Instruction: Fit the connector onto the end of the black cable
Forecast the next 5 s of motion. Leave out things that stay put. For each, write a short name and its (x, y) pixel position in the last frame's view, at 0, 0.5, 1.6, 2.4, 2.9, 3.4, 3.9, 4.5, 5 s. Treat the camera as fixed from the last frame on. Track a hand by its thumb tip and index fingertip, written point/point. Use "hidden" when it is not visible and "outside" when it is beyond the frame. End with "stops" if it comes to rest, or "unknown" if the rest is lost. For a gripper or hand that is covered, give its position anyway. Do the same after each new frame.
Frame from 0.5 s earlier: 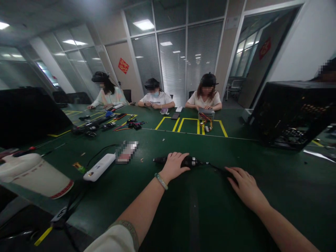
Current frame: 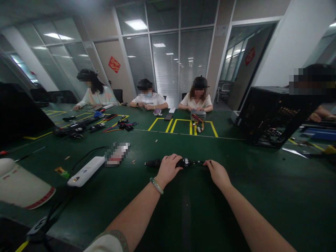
black power cable with plug: (204, 163) (206, 167) (202, 171) (198, 166) stops
left hand: (183, 167)/(183, 159) (191, 170)/(188, 162) (196, 172)/(197, 169) (197, 169)/(196, 168) (196, 170)/(196, 168) (197, 171)/(198, 170) (198, 171)/(199, 170) (199, 171)/(200, 171) (197, 170)/(200, 167)
right hand: (208, 162)/(205, 165) (207, 167)/(205, 169) (204, 174)/(201, 175) (202, 171)/(200, 172) (203, 173)/(201, 170) (203, 174)/(202, 171) (202, 174)/(201, 172) (203, 175)/(204, 175) (204, 172)/(203, 175)

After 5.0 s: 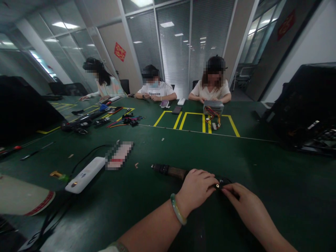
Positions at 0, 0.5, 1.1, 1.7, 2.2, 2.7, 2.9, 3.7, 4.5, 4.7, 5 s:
left hand: (216, 187)/(220, 183) (212, 186)/(214, 185) (213, 186)/(214, 184) (214, 187)/(214, 185) (214, 186)/(213, 184) (213, 186)/(214, 185) (212, 185)/(214, 184) (213, 183)/(213, 181) (213, 184)/(215, 182) stops

